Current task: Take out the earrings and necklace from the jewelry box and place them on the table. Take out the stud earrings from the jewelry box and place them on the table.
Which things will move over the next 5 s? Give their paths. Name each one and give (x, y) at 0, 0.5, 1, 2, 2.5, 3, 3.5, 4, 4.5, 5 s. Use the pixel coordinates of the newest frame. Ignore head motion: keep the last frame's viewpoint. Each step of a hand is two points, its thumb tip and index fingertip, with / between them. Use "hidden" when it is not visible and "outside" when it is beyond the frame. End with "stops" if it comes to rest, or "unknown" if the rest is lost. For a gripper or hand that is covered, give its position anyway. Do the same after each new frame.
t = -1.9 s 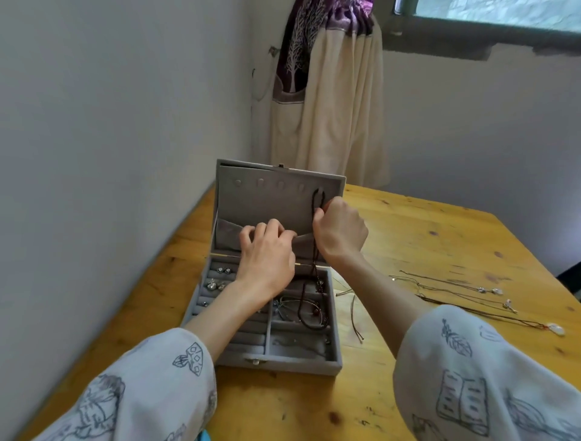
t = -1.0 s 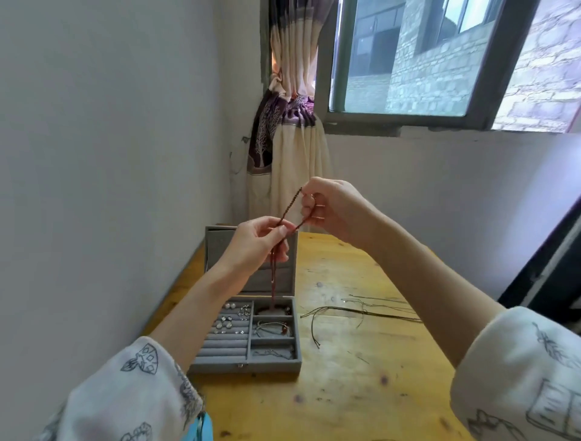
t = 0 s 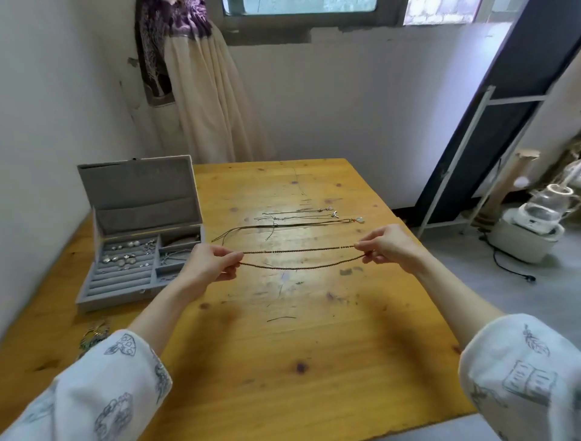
dark red beaded necklace: (298, 259) (305, 243) (308, 240) (323, 235) stops
small silver stud earring: hidden hidden hidden (101, 248) (101, 248) (105, 245) (104, 247) (103, 314) (123, 314) (125, 314)
small silver stud earring: hidden hidden hidden (88, 255) (101, 250) (111, 246) (110, 245) (129, 308) (131, 312) (134, 308)
left hand: (241, 253)/(243, 256) (260, 235)/(259, 235) (261, 235)/(261, 233) (137, 296)/(152, 284) (104, 252)/(110, 242) (109, 243)/(113, 237) (108, 243)/(108, 243) (111, 307)/(117, 306) (124, 307)/(126, 295) (126, 308)/(129, 292)
right hand: (356, 247)/(356, 247) (352, 224)/(352, 225) (355, 225)/(353, 225) (205, 280)/(201, 268) (132, 244)/(127, 237) (122, 246)/(123, 244) (117, 245)/(118, 246) (141, 306)/(135, 307) (138, 307)/(134, 305) (143, 306)/(136, 294)

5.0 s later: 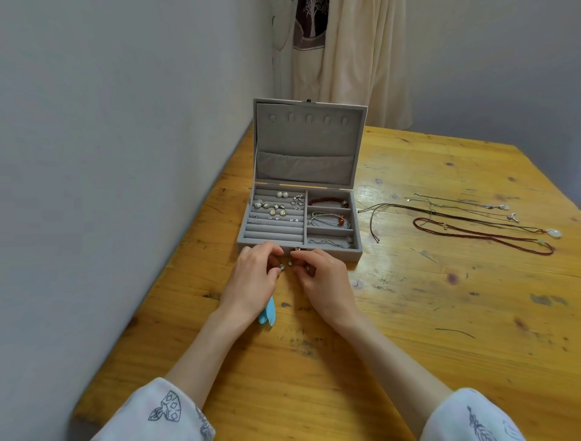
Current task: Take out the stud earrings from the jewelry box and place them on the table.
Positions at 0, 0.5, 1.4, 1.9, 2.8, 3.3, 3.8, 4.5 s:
white pearl stud earring: (280, 195) (280, 195) (280, 195) (280, 195) (286, 193) (298, 268) (303, 264) (302, 265)
white pearl stud earring: (285, 195) (285, 195) (285, 195) (285, 195) (303, 201) (311, 269) (310, 266) (318, 271)
left hand: (281, 261)/(285, 245) (283, 259)/(280, 253) (276, 254)/(275, 245) (268, 193)/(273, 186) (285, 184)/(284, 181) (303, 256)/(302, 251) (310, 253)/(306, 240) (300, 250)/(300, 240)
right hand: (295, 264)/(289, 249) (291, 255)/(291, 249) (292, 257)/(291, 252) (301, 194)/(296, 192) (303, 197)/(302, 195) (311, 263)/(309, 260) (312, 258)/(307, 254) (320, 264)/(316, 258)

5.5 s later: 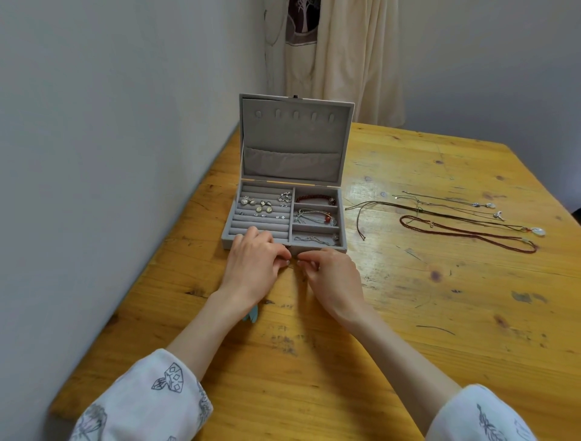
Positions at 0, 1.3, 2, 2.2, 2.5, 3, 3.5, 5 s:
silver dangling earring: (281, 196) (281, 196) (281, 196) (283, 194) (277, 184) (275, 203) (319, 281) (317, 264)
silver dangling earring: (287, 196) (287, 196) (290, 195) (288, 197) (289, 199) (299, 209) (334, 295) hidden
left hand: (292, 250)/(295, 242) (281, 235)/(281, 230) (285, 184)/(281, 184) (281, 185)/(281, 186) (274, 177)/(276, 180) (275, 194)/(282, 189) (321, 266)/(328, 261) (312, 251)/(324, 243)
right hand: (301, 258)/(294, 253) (304, 244)/(303, 246) (292, 184)/(289, 185) (289, 188)/(285, 187) (293, 186)/(291, 187) (308, 191)/(305, 199) (340, 281)/(333, 281) (327, 279)/(314, 270)

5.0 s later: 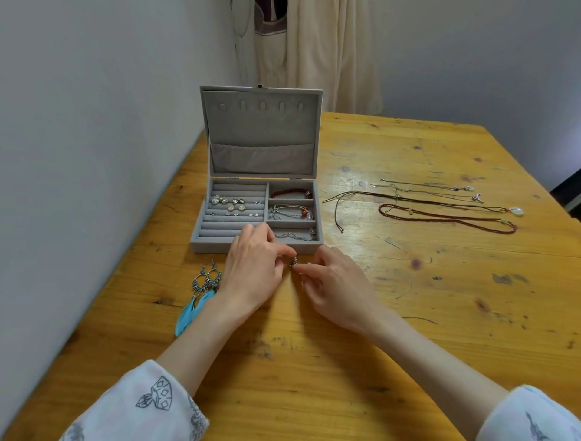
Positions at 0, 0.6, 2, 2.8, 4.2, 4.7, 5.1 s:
gold ornate stud earring: hidden hidden (217, 199) (223, 252) (235, 271) stops
gold ornate stud earring: hidden hidden (223, 200) (249, 244) (244, 273) stops
left hand: (286, 249)/(299, 239) (290, 252)/(301, 242) (215, 189)/(217, 181) (224, 237)/(228, 232) (232, 258)/(238, 251) (226, 193)/(233, 185) (235, 191)/(239, 183)
right hand: (303, 277)/(291, 268) (293, 275)/(287, 272) (222, 195)/(219, 193) (246, 233)/(242, 229) (243, 261)/(244, 255) (249, 190)/(248, 194) (239, 195)/(236, 194)

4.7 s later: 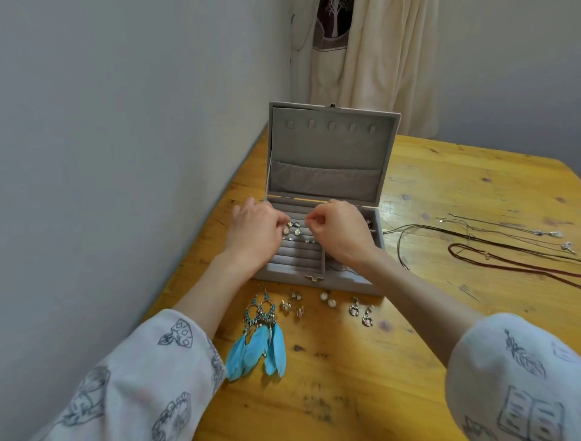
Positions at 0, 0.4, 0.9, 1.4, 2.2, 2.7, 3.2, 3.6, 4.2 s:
teardrop earring: (287, 229) (290, 228) (299, 241) (335, 331) (323, 328) stops
teardrop earring: (297, 230) (297, 229) (323, 244) (345, 339) (335, 328) stops
left hand: (285, 216)/(291, 207) (292, 213)/(295, 205) (303, 227)/(306, 226) (334, 313)/(338, 310) (327, 299)/(327, 296) (325, 293)/(326, 287) (306, 213)/(308, 207) (312, 220)/(313, 216) (314, 220)/(314, 222)
right hand: (309, 215)/(305, 218) (296, 218)/(291, 215) (316, 229)/(315, 230) (337, 319)/(338, 324) (332, 309)/(327, 306) (334, 306)/(330, 303) (326, 219)/(318, 219) (318, 220)/(313, 221) (314, 226)/(314, 228)

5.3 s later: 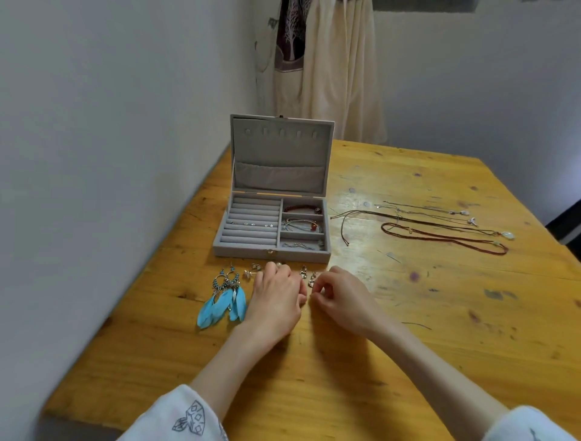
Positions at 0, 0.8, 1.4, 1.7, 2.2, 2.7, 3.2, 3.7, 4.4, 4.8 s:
tiny silver stud earring: hidden hidden (232, 222) (231, 222) (234, 223) (235, 225) (235, 221) (256, 289) stops
left hand: (309, 284)/(308, 281) (300, 270)/(301, 264) (227, 216)/(231, 206) (228, 216)/(233, 206) (232, 218)/(233, 215) (235, 218)/(236, 215) (232, 212)/(232, 210) (257, 277)/(257, 276) (245, 269)/(247, 265) (237, 221)/(239, 218)
right hand: (311, 289)/(309, 289) (309, 276)/(311, 278) (252, 215)/(247, 213) (239, 216)/(232, 215) (233, 219)/(233, 221) (234, 219)/(234, 222) (233, 217)/(235, 220) (261, 279)/(263, 277) (257, 274)/(255, 272) (259, 220)/(254, 217)

